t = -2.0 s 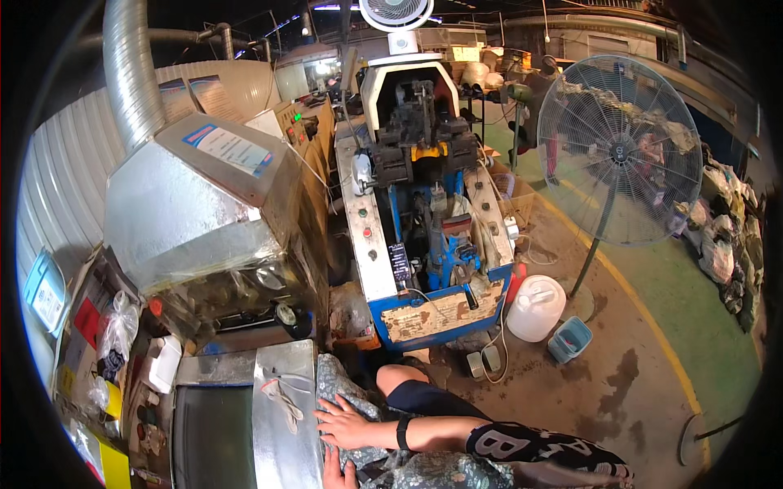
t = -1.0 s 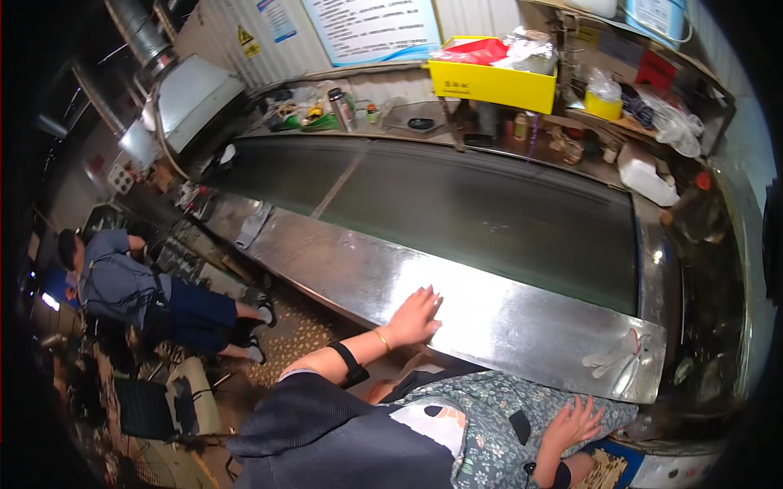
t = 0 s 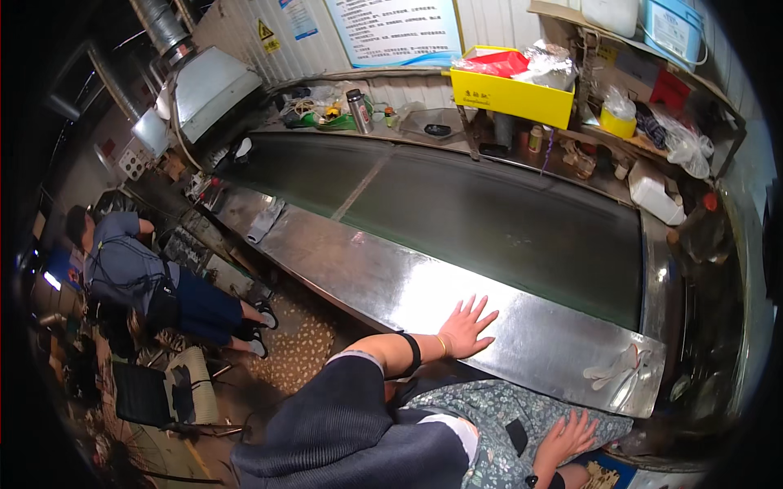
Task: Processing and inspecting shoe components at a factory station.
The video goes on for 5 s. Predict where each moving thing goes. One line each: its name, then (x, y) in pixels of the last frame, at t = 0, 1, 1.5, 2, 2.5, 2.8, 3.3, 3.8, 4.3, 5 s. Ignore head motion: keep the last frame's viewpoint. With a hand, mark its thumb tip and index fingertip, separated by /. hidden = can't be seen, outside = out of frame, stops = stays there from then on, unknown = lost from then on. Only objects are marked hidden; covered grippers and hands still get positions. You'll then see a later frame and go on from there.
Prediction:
left hand: (491, 339)/(495, 311) (579, 371)/(584, 339) (439, 295)/(429, 263) (510, 314)/(499, 282) (542, 330)/(535, 297) (543, 330)/(536, 297) (543, 331)/(536, 298) (536, 332)/(530, 299) (514, 362)/(536, 335) unknown
right hand: (564, 421)/(573, 417) (599, 418)/(601, 414) (599, 419)/(600, 417) (600, 419)/(601, 416) (599, 419)/(602, 415) (600, 420)/(602, 417) (599, 421)/(601, 418) (590, 426)/(593, 421) (575, 432)/(589, 426) outside

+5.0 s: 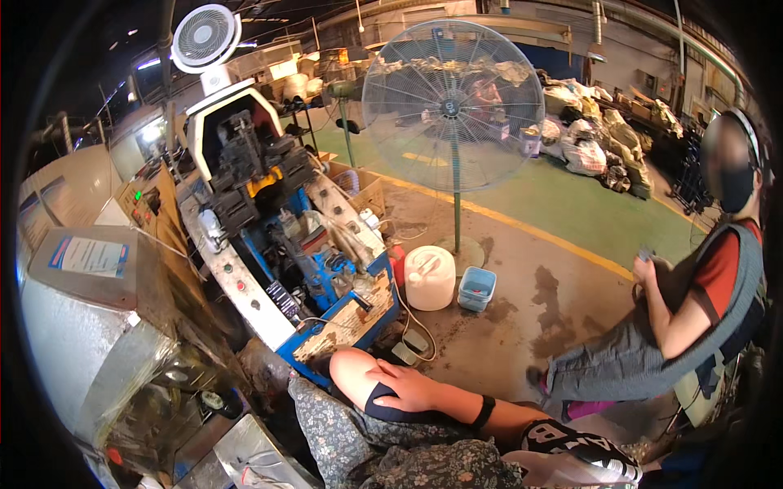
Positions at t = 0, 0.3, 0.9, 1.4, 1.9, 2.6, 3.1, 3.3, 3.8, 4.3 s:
right hand: (380, 402)/(370, 378) (391, 410)/(376, 372) (335, 394)/(328, 366) (346, 383)/(348, 351) (345, 384)/(342, 359) (326, 390)/(329, 376) (332, 371)/(323, 360) (330, 370)/(319, 355) (330, 378)/(329, 364) (326, 378)/(330, 366)

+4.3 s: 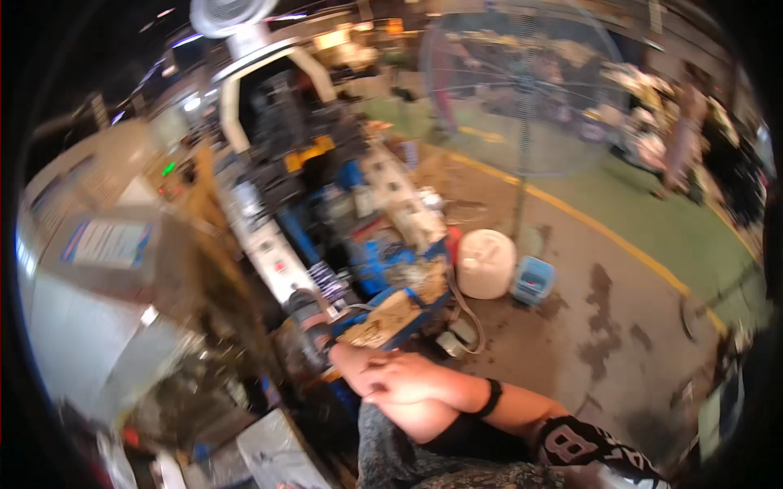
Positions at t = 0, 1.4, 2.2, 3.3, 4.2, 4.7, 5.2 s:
left hand: outside (539, 405)/(546, 364) (403, 465)/(392, 445) outside (323, 471)/(344, 466) (307, 488)/(314, 475) outside/(300, 488)
right hand: (370, 403)/(375, 386) (372, 367)/(378, 360) (378, 395)/(385, 382) (344, 433)/(335, 424) outside/(332, 479) outside/(309, 488) outside

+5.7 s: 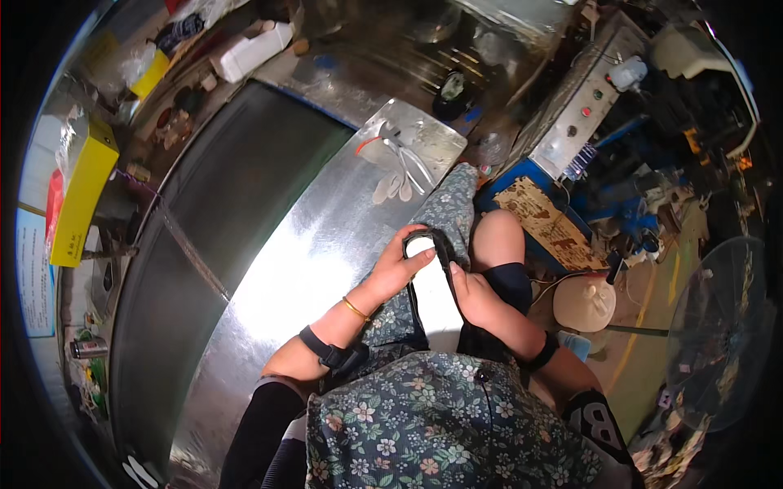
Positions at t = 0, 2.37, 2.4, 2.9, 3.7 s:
black patent loafer on a green last: (434, 291) (458, 258) (458, 257) (456, 264) (444, 258)
left hand: (433, 253)/(428, 232) (441, 326)/(461, 308) (442, 325)/(463, 308) (457, 324)/(476, 309) (445, 338)/(460, 315)
right hand: (453, 268)/(448, 285) (499, 245)/(431, 245) (501, 246)/(431, 247) (495, 244)/(425, 254) (465, 255)/(427, 248)

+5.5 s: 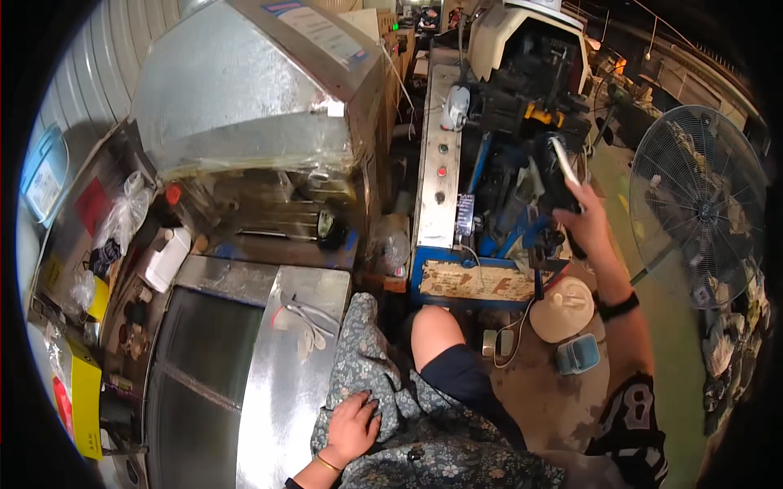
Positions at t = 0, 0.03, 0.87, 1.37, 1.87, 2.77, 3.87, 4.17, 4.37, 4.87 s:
black patent loafer on a green last: (559, 175) (564, 167) (550, 153) (545, 132) hidden hidden (546, 119) (548, 128) (552, 140) (392, 300)
left hand: (378, 418)/(374, 403) (378, 417)/(375, 403) (382, 406)/(379, 396) (316, 443)/(307, 432) outside (284, 413)/(251, 407) (274, 427)/(242, 420) (273, 426)/(241, 421) (275, 425)/(243, 419) (373, 374)/(335, 332)
right hand: (555, 219)/(563, 184) (561, 204)/(568, 170) (544, 179)/(553, 157) (547, 149)/(554, 135) unknown

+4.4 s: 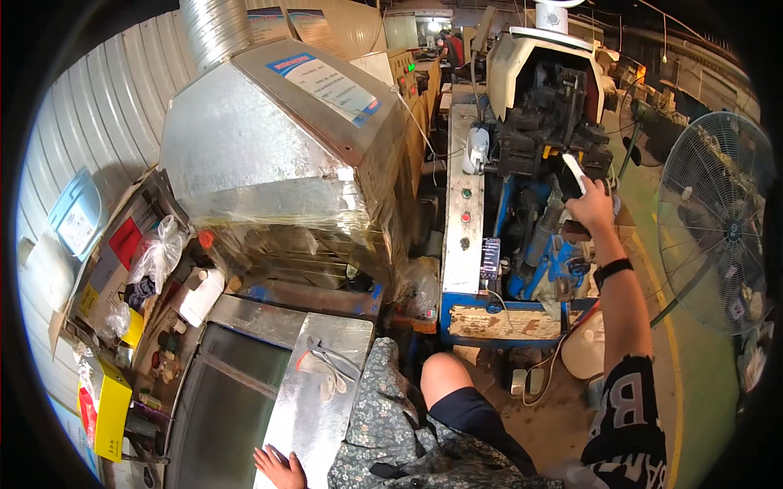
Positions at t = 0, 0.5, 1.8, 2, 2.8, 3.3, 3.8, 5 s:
black patent loafer on a green last: (571, 178) (403, 356) (370, 371) (349, 297) (326, 269) stops
black patent loafer on a green last: (357, 278) (357, 278) (357, 278) (357, 278) (357, 278) (366, 262) (354, 302) (322, 377)
left hand: (295, 455)/(265, 447) (381, 422)/(350, 381) (322, 431)/(300, 416) (330, 440)/(308, 423) (339, 449)/(315, 426) (338, 405)/(321, 385) (329, 397)/(309, 378) (299, 383)/(311, 377)
right hand: (573, 204)/(585, 175) (427, 418)/(447, 348) (384, 381)/(380, 361) (344, 311)/(349, 293) (356, 412)/(350, 391) (356, 274)/(383, 257) (372, 313)/(366, 297) (380, 404)/(356, 380)

